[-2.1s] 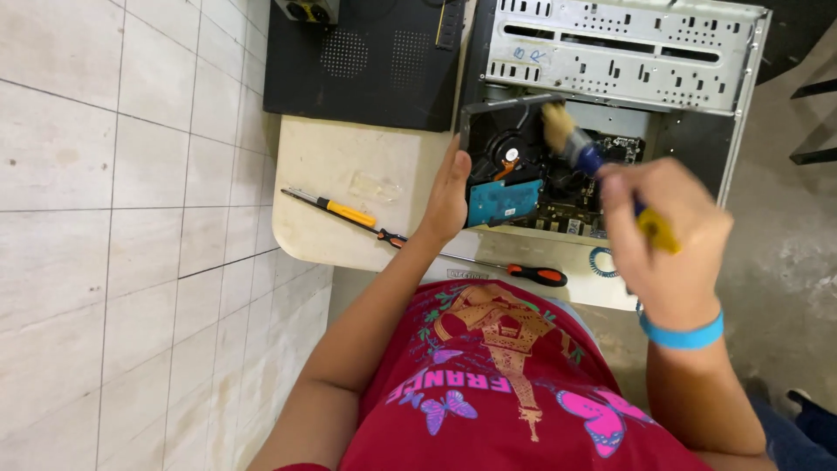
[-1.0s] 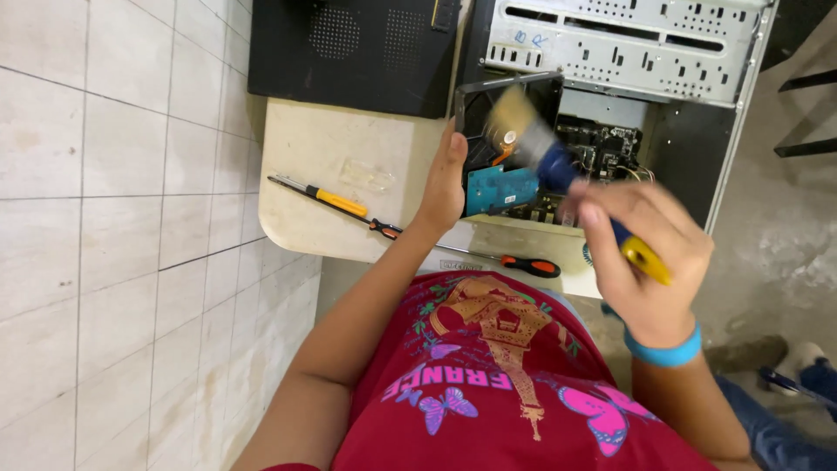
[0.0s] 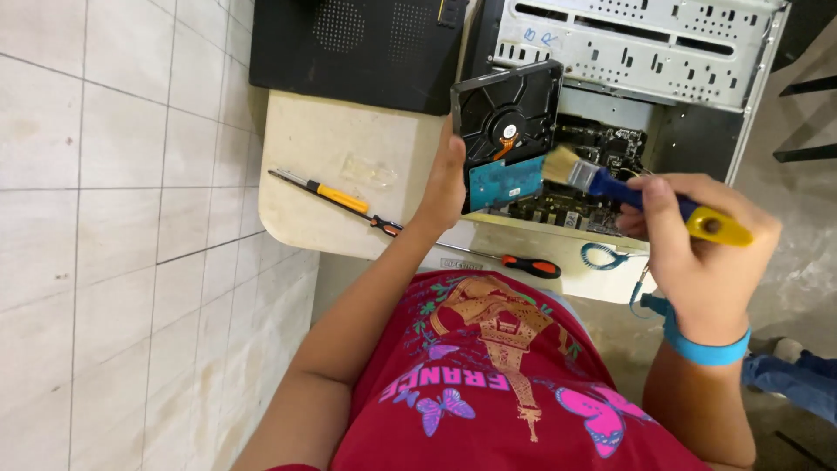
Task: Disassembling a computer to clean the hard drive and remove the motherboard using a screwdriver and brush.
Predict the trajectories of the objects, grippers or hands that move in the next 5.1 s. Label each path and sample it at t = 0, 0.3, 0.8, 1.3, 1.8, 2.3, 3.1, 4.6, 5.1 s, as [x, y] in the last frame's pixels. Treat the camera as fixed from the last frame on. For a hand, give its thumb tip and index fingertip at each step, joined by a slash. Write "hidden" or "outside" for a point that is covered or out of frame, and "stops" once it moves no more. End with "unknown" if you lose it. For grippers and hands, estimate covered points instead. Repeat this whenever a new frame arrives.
hard drive with blue circuit board: [506, 139] [517, 136] [523, 140] [529, 146] [532, 145] [511, 145] [504, 282] [545, 127] [609, 131]
blue and yellow paintbrush: [628, 194] [609, 166] [612, 160] [595, 165] [592, 160] [612, 199] [652, 246] [761, 150] outside
left hand: [459, 140]/[463, 99] [494, 179]/[489, 131] [502, 186]/[496, 132] [507, 190]/[504, 135] [509, 190]/[506, 136] [486, 145]/[479, 114] [513, 170]/[527, 221] [532, 142]/[554, 49] [576, 138]/[567, 59]
right hand: [642, 183]/[621, 189] [634, 139]/[615, 151] [631, 120]/[621, 146] [604, 125]/[604, 160] [593, 129]/[594, 150] [642, 200]/[634, 198] [676, 219]/[661, 230] [787, 179]/[783, 175] [834, 255]/outside

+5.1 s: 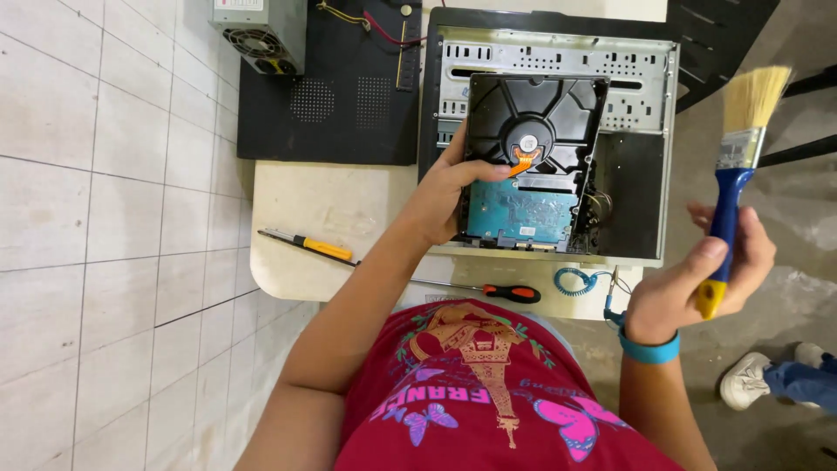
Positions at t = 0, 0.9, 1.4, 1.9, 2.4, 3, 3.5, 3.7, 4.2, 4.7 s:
hard drive with blue circuit board: [530, 162] [352, 81] [355, 68] [361, 53] [354, 32] stops
blue and yellow paintbrush: [732, 186] [606, 180] [613, 179] [612, 179] [616, 177] [611, 183] [620, 183] [616, 179] [582, 193] [364, 214]
left hand: [504, 171]/[493, 110] [331, 118]/[366, 73] [358, 77]/[386, 66] [371, 83]/[386, 55] [386, 66]/[394, 41] [502, 110]/[505, 117] [356, 31]/[354, 28] [360, 43]/[355, 33] [423, 156]/[432, 146] [376, 204]/[379, 223]
right hand: [720, 242]/[745, 215] [602, 208]/[604, 194] [606, 210]/[610, 202] [607, 205]/[614, 199] [610, 201]/[617, 199] [605, 203]/[613, 197] [615, 204]/[623, 201] [610, 202]/[619, 199] [587, 258]/[589, 232] [485, 311]/[478, 291]

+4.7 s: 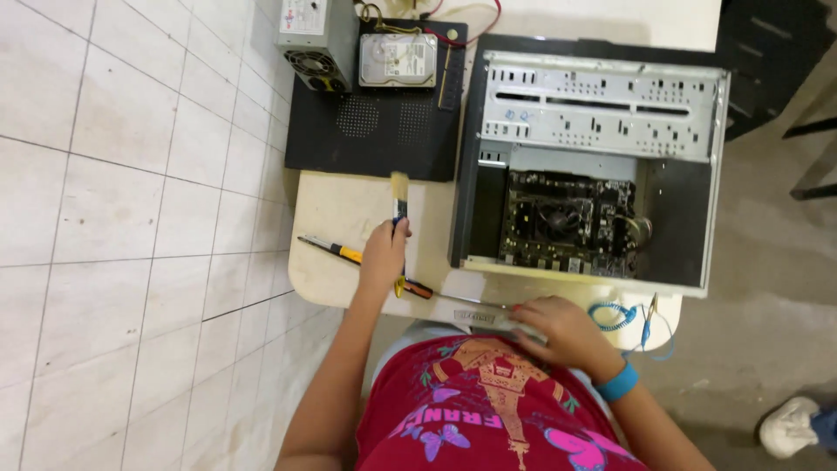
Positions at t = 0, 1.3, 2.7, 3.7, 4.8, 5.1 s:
blue and yellow paintbrush: [399, 228] [442, 250] stops
long screwdriver with red and black handle: [513, 309] [586, 141] [556, 144] [558, 139] [538, 143] [538, 138]
left hand: [410, 218]/[411, 237] [547, 170]/[549, 160] [538, 161]/[537, 148] [548, 163]/[547, 141] [550, 158]/[533, 132] [544, 152]/[540, 143]
right hand: [513, 331]/[507, 311] [584, 154]/[600, 112] [545, 148]/[551, 102] [561, 143]/[563, 122] [543, 131]/[542, 112] [542, 120]/[556, 115]

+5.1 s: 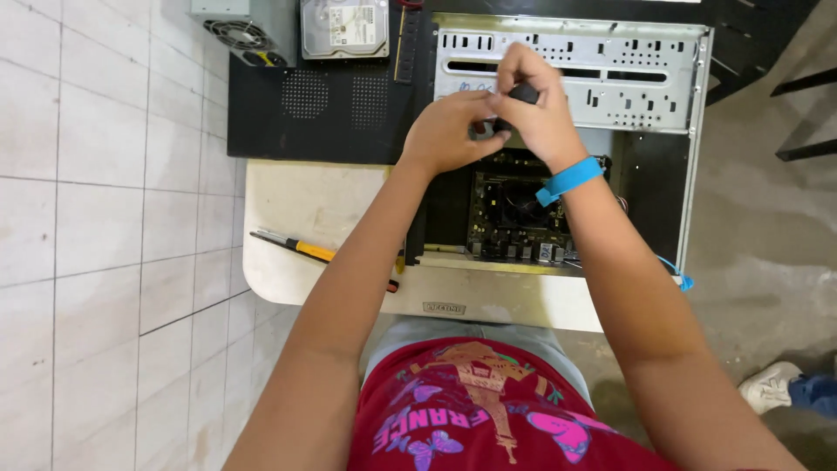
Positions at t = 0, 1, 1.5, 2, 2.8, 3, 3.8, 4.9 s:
long screwdriver with red and black handle: [500, 115] [502, 112] [511, 114] [508, 106] [509, 126] [512, 138] [512, 138] [698, 213]
left hand: [505, 132]/[502, 121] [514, 133]/[505, 111] [520, 138]/[503, 113] [516, 136]/[499, 103] [418, 108]/[409, 80] [373, 158]/[396, 131] [374, 209]/[409, 168] [480, 232]/[493, 213]
right hand: [496, 97]/[511, 91] [509, 107]/[509, 80] [502, 114]/[530, 88] [520, 105]/[524, 57] [525, 125]/[535, 91] [518, 131]/[544, 104] [520, 133]/[543, 105] [822, 206]/[832, 191]

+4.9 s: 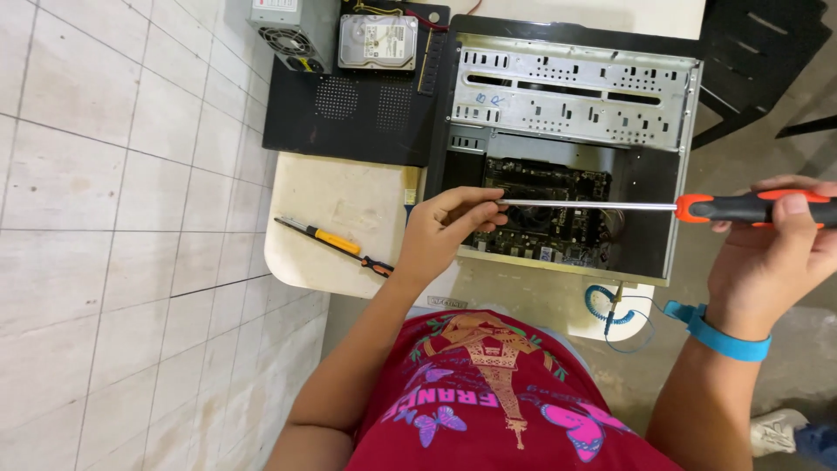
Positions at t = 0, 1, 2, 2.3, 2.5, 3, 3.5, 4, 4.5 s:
long screwdriver with red and black handle: [683, 208] [686, 273] [645, 282] [647, 283] [646, 283] [648, 280] [645, 278] [644, 275] [650, 251]
left hand: [490, 207]/[502, 193] [494, 207]/[471, 221] [490, 221]/[477, 227] stops
right hand: [788, 202]/[796, 190] [710, 294]/[739, 285] [657, 306]/[682, 296] [657, 304]/[677, 296] [657, 305]/[676, 295] [659, 302]/[678, 293] [656, 299]/[676, 289] [655, 294]/[676, 285] [690, 260]/[663, 269]

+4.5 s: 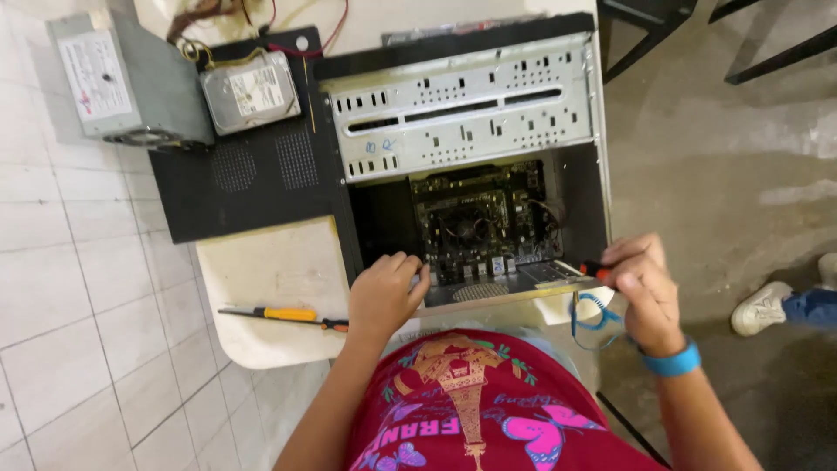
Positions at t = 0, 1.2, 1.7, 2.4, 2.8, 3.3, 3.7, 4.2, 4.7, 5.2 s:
long screwdriver with red and black handle: [587, 268] [610, 279] [604, 271] [593, 267] [600, 270] [602, 265] [598, 263] [613, 262] [598, 273] [673, 276]
left hand: [425, 268]/[415, 274] [618, 299]/[626, 261] [616, 283]/[590, 257] [607, 279]/[604, 254] [598, 278]/[610, 260] [603, 275]/[599, 253] [604, 276]/[597, 246] [508, 193]/[506, 220] [405, 165]/[418, 177] [484, 199]/[502, 204]
right hand: [626, 274]/[604, 281] [634, 299]/[635, 270] [607, 285]/[635, 274] [618, 296]/[617, 258] [629, 295]/[617, 259] [615, 274]/[632, 249] [620, 274]/[634, 254] [602, 257]/[635, 246] [592, 284]/[606, 262] [758, 272]/[775, 291]

